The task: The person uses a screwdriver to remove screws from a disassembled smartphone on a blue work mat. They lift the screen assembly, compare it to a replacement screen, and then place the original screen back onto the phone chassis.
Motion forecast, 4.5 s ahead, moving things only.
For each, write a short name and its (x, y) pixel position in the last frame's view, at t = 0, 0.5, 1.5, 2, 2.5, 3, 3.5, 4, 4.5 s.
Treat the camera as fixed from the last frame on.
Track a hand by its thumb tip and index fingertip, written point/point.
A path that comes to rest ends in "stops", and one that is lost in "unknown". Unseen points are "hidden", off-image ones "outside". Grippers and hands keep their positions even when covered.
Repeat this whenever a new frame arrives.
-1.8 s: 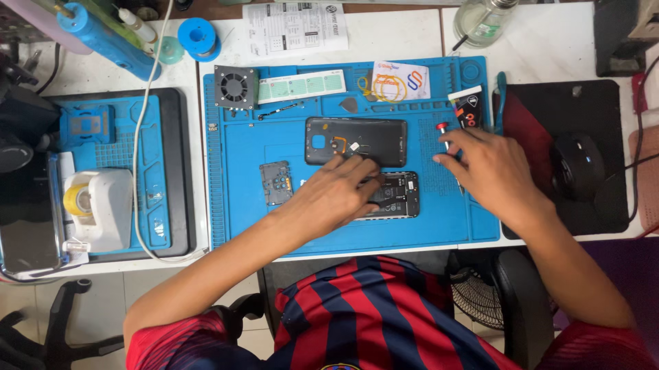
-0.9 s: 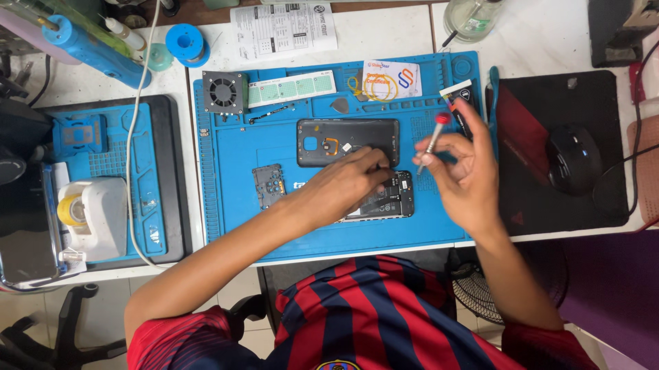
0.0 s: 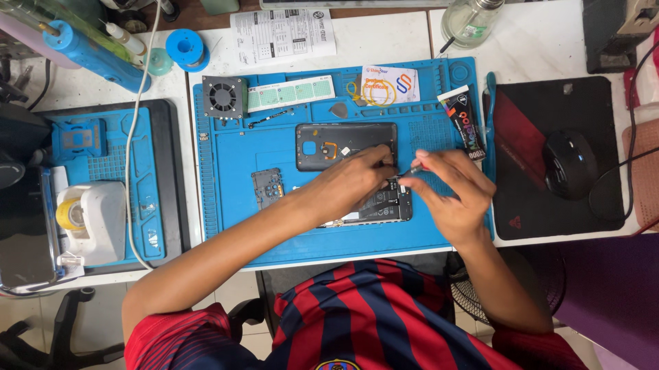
red-capped precision screwdriver: (411, 171) (412, 171) (412, 169) (415, 162) (425, 158) (432, 157) (426, 167) stops
left hand: (385, 186)/(397, 176) (387, 186)/(392, 175) (393, 185)/(401, 174) (393, 191)/(397, 175) (392, 191)/(397, 181) (372, 166)/(374, 163) (342, 158)/(347, 153) (341, 154)/(353, 148) (390, 185)/(399, 173)
right hand: (405, 177)/(423, 154) (402, 173)/(411, 155) (416, 150)/(417, 142) (407, 160)/(420, 136) (419, 161)/(436, 130) (428, 157)/(444, 126) (415, 171)/(434, 150) (417, 170)/(427, 149) (442, 148)/(435, 133)

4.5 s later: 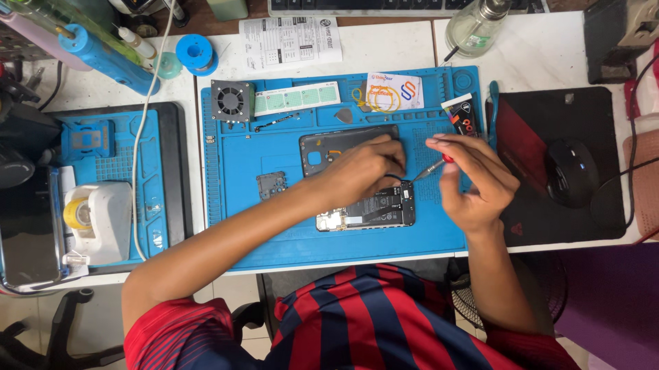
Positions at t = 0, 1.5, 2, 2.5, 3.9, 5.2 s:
red-capped precision screwdriver: (431, 169) (430, 179) (421, 191) (422, 198) (426, 185) (431, 187)
left hand: (394, 189)/(403, 178) (364, 170)/(366, 164) (349, 171)/(358, 164) (358, 167)/(369, 160) (397, 211)/(405, 200) (396, 208)/(405, 199)
right hand: (447, 153)/(441, 138) (423, 179)/(442, 152) (411, 199)/(427, 178) (419, 193)/(414, 186) (415, 185)/(428, 161) (424, 188)/(440, 160)

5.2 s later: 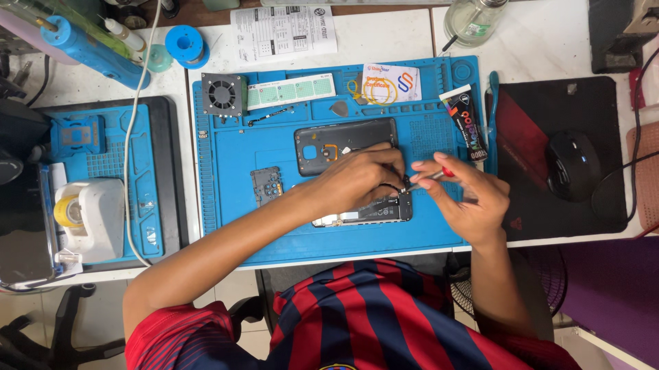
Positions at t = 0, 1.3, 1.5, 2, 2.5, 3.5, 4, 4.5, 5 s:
left hand: (393, 201)/(402, 191) (395, 204)/(402, 191) (394, 204)/(403, 190) (398, 202)/(402, 193) (359, 166)/(361, 157) (348, 162)/(360, 154) (394, 204)/(406, 190) stops
right hand: (422, 179)/(437, 151) (435, 168)/(435, 154) (420, 177)/(432, 158) (426, 175)/(444, 146) (435, 171)/(451, 145) (421, 185)/(418, 168) (438, 170)/(426, 153) (419, 169)/(429, 155) (424, 179)/(432, 152)

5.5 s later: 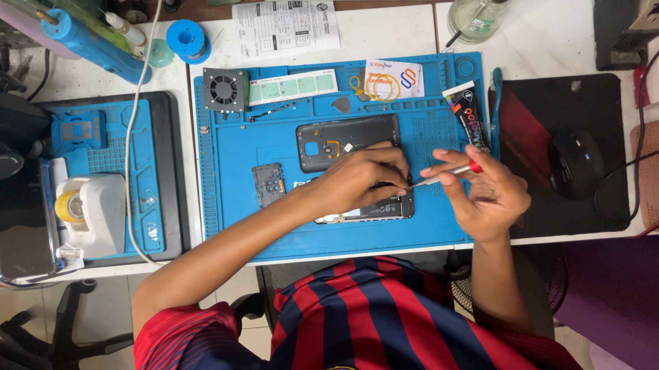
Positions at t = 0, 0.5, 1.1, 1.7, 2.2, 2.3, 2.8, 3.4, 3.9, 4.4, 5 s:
red-capped precision screwdriver: (445, 176) (439, 180) (437, 180) (421, 202) (426, 192) (425, 192) (426, 190) (427, 190) (429, 187) (434, 188) (441, 187)
left hand: (400, 200)/(405, 192) (349, 159)/(351, 153) (342, 158)/(347, 149) (341, 156)/(350, 148) (366, 157)/(365, 147) (377, 165)/(376, 156) (394, 208)/(406, 187) (395, 213)/(406, 192) (395, 214)/(407, 195) (399, 208)/(406, 195) (395, 207)/(399, 198)
right hand: (442, 175)/(467, 143) (434, 176)/(450, 147) (428, 174)/(448, 148) (421, 203)/(424, 192) (416, 202)/(427, 168) (428, 176)/(429, 159) (420, 183)/(426, 162) (429, 180)/(431, 159) (433, 178)/(435, 157) (427, 185)/(444, 159) (431, 189)/(455, 159)

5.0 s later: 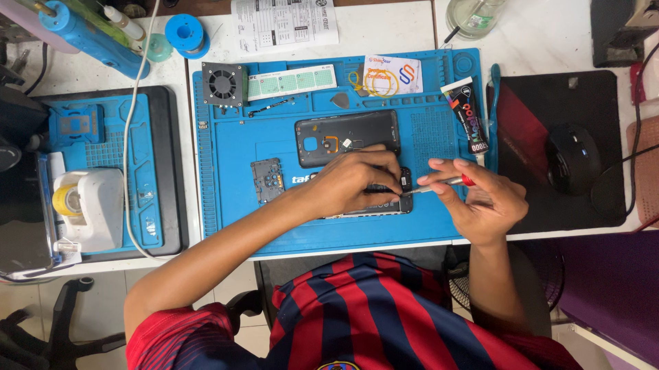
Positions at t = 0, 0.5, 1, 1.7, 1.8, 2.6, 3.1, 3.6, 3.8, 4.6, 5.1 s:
red-capped precision screwdriver: (441, 184) (441, 182) (434, 177) (427, 195) (427, 195) (421, 208) (417, 206) (419, 205) (419, 207) (423, 202) (436, 197)
left hand: (395, 204)/(399, 196) (389, 199)/(394, 191) (353, 155)/(354, 150) (350, 157)/(353, 151) (349, 159)/(353, 151) (354, 158)/(359, 144) (381, 223)/(396, 189) (389, 226)/(403, 198) (394, 226)/(403, 200) (395, 226)/(400, 208) (396, 227)/(403, 212)
right hand: (431, 186)/(455, 156) (437, 182)/(464, 154) (426, 172)/(444, 148) (417, 195)/(427, 168) (416, 196)/(428, 168) (426, 206)/(424, 200) (412, 201)/(417, 189) (407, 207)/(421, 186) (428, 196)/(421, 184) (431, 189)/(428, 174) (431, 195)/(450, 171)

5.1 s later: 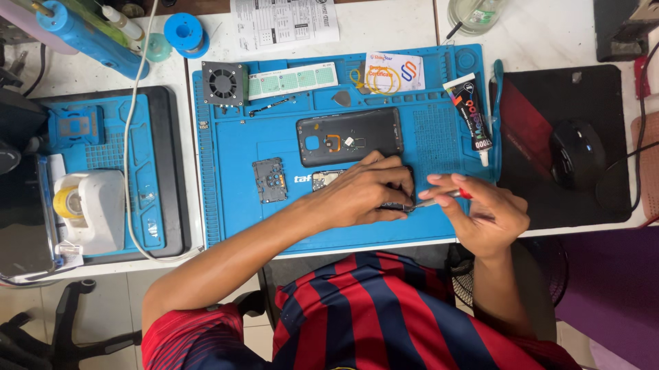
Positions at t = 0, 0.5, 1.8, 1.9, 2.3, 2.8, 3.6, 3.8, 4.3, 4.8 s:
red-capped precision screwdriver: (441, 197) (459, 190) (443, 197) (444, 198) (425, 211) (430, 206) (436, 202) (437, 201) (437, 197) (453, 193)
left hand: (400, 227)/(408, 211) (401, 216)/(408, 202) (352, 151)/(352, 145) (349, 152)/(348, 146) (347, 154)/(352, 148) (357, 151)/(367, 142) (399, 224)/(406, 195) (400, 226)/(407, 198) (403, 228)/(405, 206) (408, 225)/(411, 211)
right hand: (436, 195)/(456, 171) (465, 183)/(491, 161) (441, 186)/(457, 166) (436, 192)/(456, 171) (416, 212)/(425, 201) (424, 209)/(433, 186) (438, 195)/(439, 176) (451, 186)/(443, 171) (426, 194)/(443, 170) (455, 190)/(477, 165)

